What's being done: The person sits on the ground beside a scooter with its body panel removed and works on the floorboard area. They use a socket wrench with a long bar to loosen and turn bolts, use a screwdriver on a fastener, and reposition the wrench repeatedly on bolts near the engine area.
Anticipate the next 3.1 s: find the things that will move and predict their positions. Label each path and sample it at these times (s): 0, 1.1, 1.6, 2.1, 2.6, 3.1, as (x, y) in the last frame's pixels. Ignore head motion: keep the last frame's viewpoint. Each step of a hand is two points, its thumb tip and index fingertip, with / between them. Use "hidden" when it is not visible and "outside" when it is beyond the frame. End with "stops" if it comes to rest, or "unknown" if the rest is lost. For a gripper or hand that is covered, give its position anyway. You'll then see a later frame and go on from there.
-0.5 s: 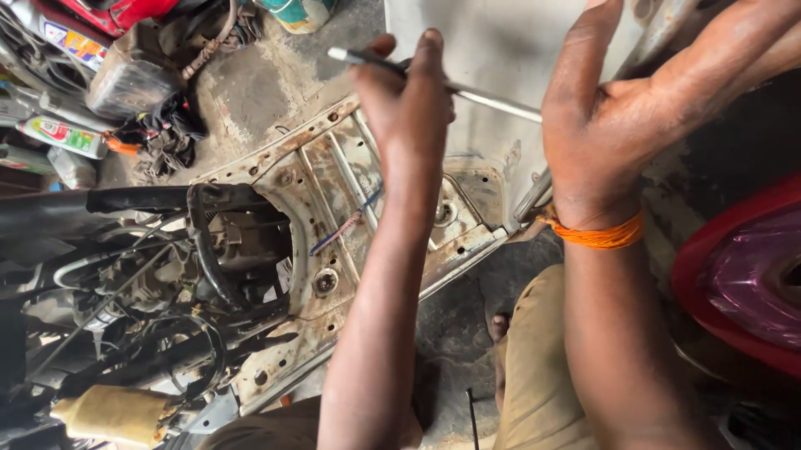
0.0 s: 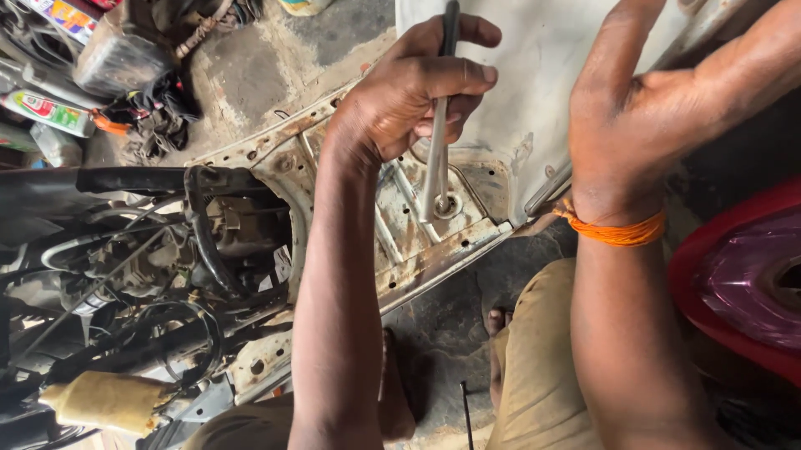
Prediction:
metal T-handle socket wrench: (441, 115) hidden hidden (439, 170) (286, 191) (282, 191)
left hand: (484, 76)/(489, 36) (450, 88)/(335, 35) (447, 115)/(341, 44) (326, 230)/(307, 215) (329, 236)/(328, 231) (337, 228)/(338, 222)
right hand: (642, 33)/outside (416, 83)/(419, 95) (411, 73)/(405, 70) (393, 69)/(406, 62) (207, 196)/(222, 192) (200, 196)/(207, 193)

